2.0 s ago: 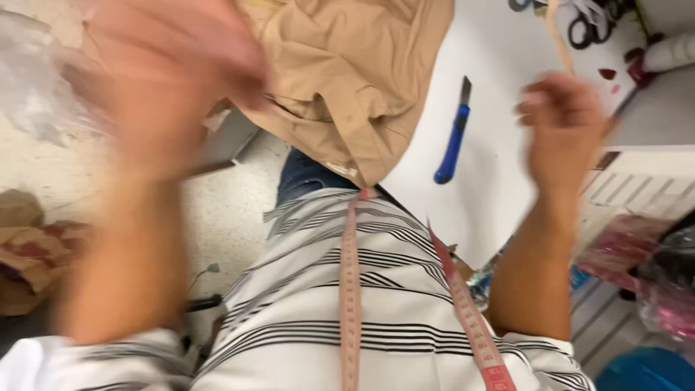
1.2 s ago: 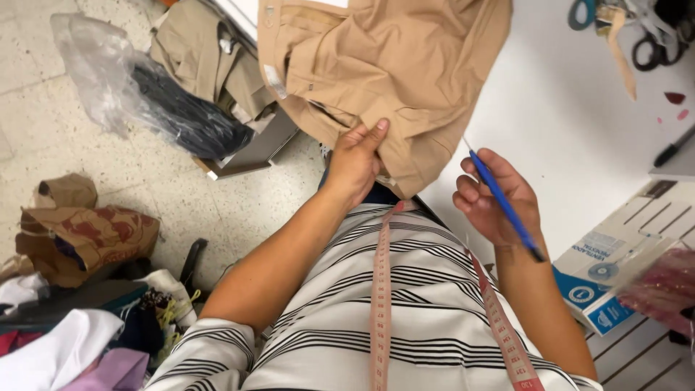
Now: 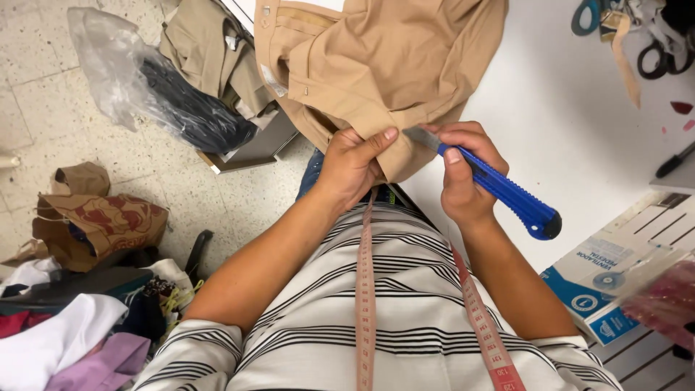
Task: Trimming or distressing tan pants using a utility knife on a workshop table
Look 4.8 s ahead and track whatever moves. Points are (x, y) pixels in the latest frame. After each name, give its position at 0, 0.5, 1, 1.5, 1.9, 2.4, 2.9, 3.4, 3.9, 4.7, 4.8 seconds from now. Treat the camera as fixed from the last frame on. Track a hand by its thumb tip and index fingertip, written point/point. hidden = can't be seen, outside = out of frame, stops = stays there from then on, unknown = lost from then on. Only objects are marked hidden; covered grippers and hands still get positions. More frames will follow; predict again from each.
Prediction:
tan pants: (391, 65) (386, 53) (382, 43) (383, 51) (377, 53) (380, 55) (380, 53) (377, 45) (387, 43) (390, 32) (388, 30)
blue utility knife: (494, 182) (489, 175) (488, 158) (483, 159) (473, 155) (460, 155) (465, 159) (491, 169) (502, 169) (494, 168) (485, 176)
left hand: (401, 127)/(403, 118) (394, 140)/(393, 135) (396, 99)/(406, 102) (390, 118)/(377, 138) (377, 113)/(379, 131) (360, 125)/(357, 119) (385, 156)/(388, 153) (399, 169)/(405, 123) (409, 176)/(424, 116) (413, 160)/(427, 76) (406, 146)/(415, 62)
right hand: (451, 147)/(441, 137) (433, 147)/(424, 136) (433, 133)/(423, 116) (426, 139)/(414, 125) (419, 137)/(408, 123) (399, 143)/(392, 128) (406, 145)/(397, 130) (434, 153)/(424, 132) (446, 149)/(437, 128) (432, 147)/(424, 125) (428, 160)/(420, 138)

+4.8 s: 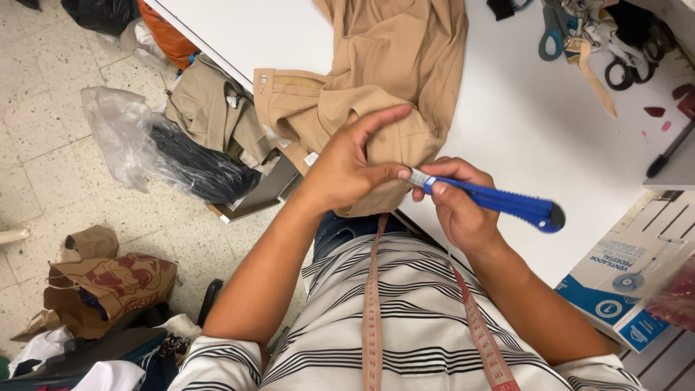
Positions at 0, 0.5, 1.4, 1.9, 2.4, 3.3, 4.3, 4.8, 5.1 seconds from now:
blue utility knife: (489, 198) (457, 159) (489, 176) (476, 173) (457, 158) (485, 182) (466, 171) (485, 169) (483, 187)
left hand: (411, 179)/(409, 107) (384, 172)/(390, 158) (407, 189)/(409, 129) (395, 170)/(397, 105) (371, 152)/(378, 141) (396, 186)/(402, 125) (386, 159)/(357, 105) (407, 203)/(404, 135) (397, 187)/(391, 111)
right hand: (433, 189)/(422, 170) (406, 160)/(397, 149) (440, 166)/(425, 151) (420, 166)/(410, 149) (410, 156)/(400, 146) (432, 174)/(422, 162) (419, 168)/(410, 158) (428, 164)/(419, 148) (431, 179)/(420, 164)

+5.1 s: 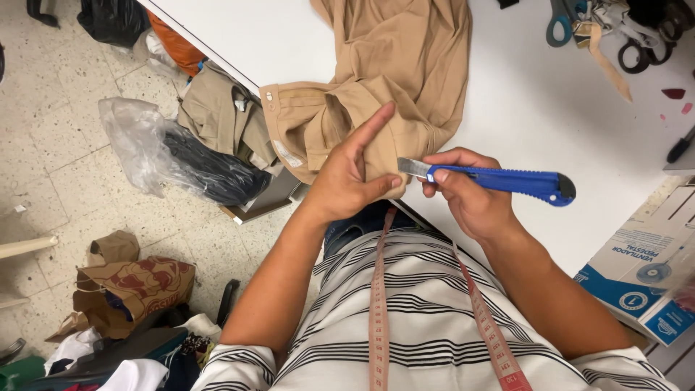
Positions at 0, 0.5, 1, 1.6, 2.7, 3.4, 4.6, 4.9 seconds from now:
tan pants: (386, 81) (388, 74) (388, 79) (394, 83) (394, 80) (405, 77) stops
blue utility knife: (489, 179) (498, 179) (474, 160) (504, 178) (466, 155) (517, 179) (527, 186) (528, 185)
left hand: (400, 182)/(391, 106) (407, 167)/(403, 86) (403, 189)/(413, 155) (415, 185)/(417, 126) (390, 167)/(400, 148) (431, 191)/(443, 120) (431, 206)/(449, 155) (437, 199)/(450, 143)
right hand: (435, 173)/(423, 159) (440, 170)/(432, 154) (424, 161)/(415, 149) (450, 167)/(442, 157) (419, 158)/(413, 149) (456, 162)/(447, 149) (471, 176)/(459, 164) (472, 169)/(459, 156)

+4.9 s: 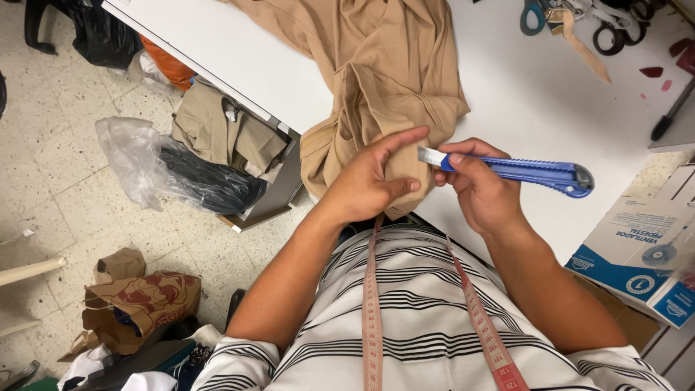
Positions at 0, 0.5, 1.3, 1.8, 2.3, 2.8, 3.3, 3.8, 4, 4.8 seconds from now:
tan pants: (380, 71) (379, 69) (379, 65) (379, 52) (398, 63) (395, 62) (395, 66) (397, 71) (399, 72) (390, 68)
blue utility knife: (506, 169) (512, 181) (480, 161) (652, 158) (549, 170) (544, 155) (541, 167) (542, 189) (544, 179) (520, 166)
left hand: (419, 190)/(427, 134) (413, 178)/(420, 116) (399, 163)/(403, 127) (492, 173)/(548, 57) (443, 173)/(459, 94) (445, 136)/(412, 63) (445, 181)/(452, 127) (443, 194)/(463, 125) (449, 200)/(471, 128) (433, 147)/(405, 72)
right hand: (451, 158)/(438, 147) (457, 172)/(445, 161) (430, 160)/(420, 151) (591, 139)/(569, 115) (494, 157)/(481, 148) (484, 140)/(476, 133) (484, 153)/(471, 141) (487, 172)/(475, 157) (488, 163)/(476, 147) (470, 156)/(463, 149)

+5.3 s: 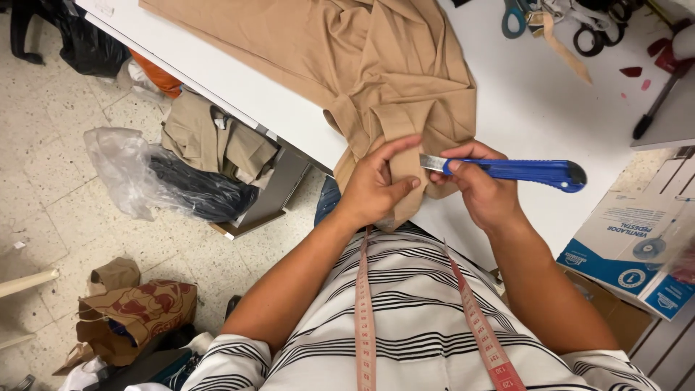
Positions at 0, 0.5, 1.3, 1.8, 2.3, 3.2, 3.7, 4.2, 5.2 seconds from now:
tan pants: (364, 71) (369, 65) (372, 67) (374, 70) (368, 67) (362, 63) (364, 56) (367, 61) (359, 39)
blue utility knife: (504, 169) (503, 173) (516, 193) (512, 194) (496, 171) (515, 176) (521, 181) (518, 184) (520, 159)
left hand: (419, 183)/(417, 136) (426, 175)/(432, 160) (431, 199)/(438, 132) (428, 191)/(435, 122) (415, 156)/(393, 88) (431, 183)/(439, 137) (435, 191)/(448, 121) (431, 180)/(441, 116) (388, 128)/(395, 86)
right hand: (450, 164)/(442, 154) (448, 168)/(440, 158) (461, 179)/(450, 164) (458, 183)/(449, 172) (446, 162)/(439, 152) (461, 163)/(454, 152) (468, 170)/(455, 157) (463, 172)/(453, 163) (473, 149)/(460, 137)

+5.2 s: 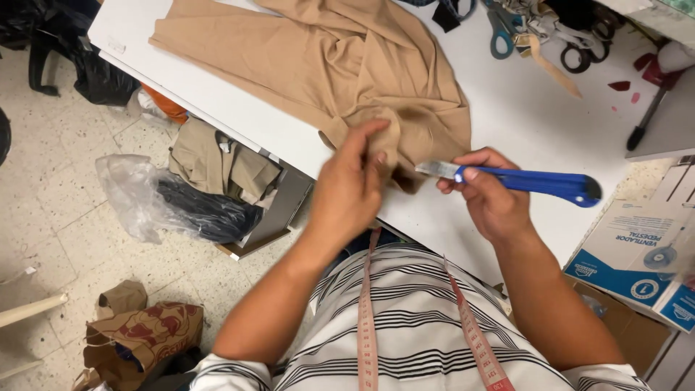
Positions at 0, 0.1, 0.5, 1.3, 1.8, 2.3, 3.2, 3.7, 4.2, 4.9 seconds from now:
tan pants: (353, 76) (361, 70) (354, 62) (364, 99) (372, 100) (376, 96) (366, 76) (356, 73) (363, 79) (361, 84)
blue utility knife: (513, 180) (537, 176) (502, 168) (506, 212) (513, 218) (509, 200) (518, 203) (527, 205) (520, 221) (504, 228)
left hand: (383, 155)/(387, 117) (358, 119)/(372, 92) (427, 114)/(436, 79) (411, 165)/(422, 167) (416, 161)/(430, 164) (424, 191)/(400, 130) (434, 201)/(443, 192) (437, 223)/(456, 176) (430, 219)/(450, 169) (409, 191)/(433, 139)
right hand: (466, 171)/(455, 160) (502, 154)/(481, 142) (464, 149)/(497, 132) (469, 198)/(451, 182) (470, 208)/(450, 184) (468, 196)/(448, 175) (462, 199)/(450, 188) (472, 192)/(458, 177) (469, 202)/(457, 187) (456, 225)/(443, 215)

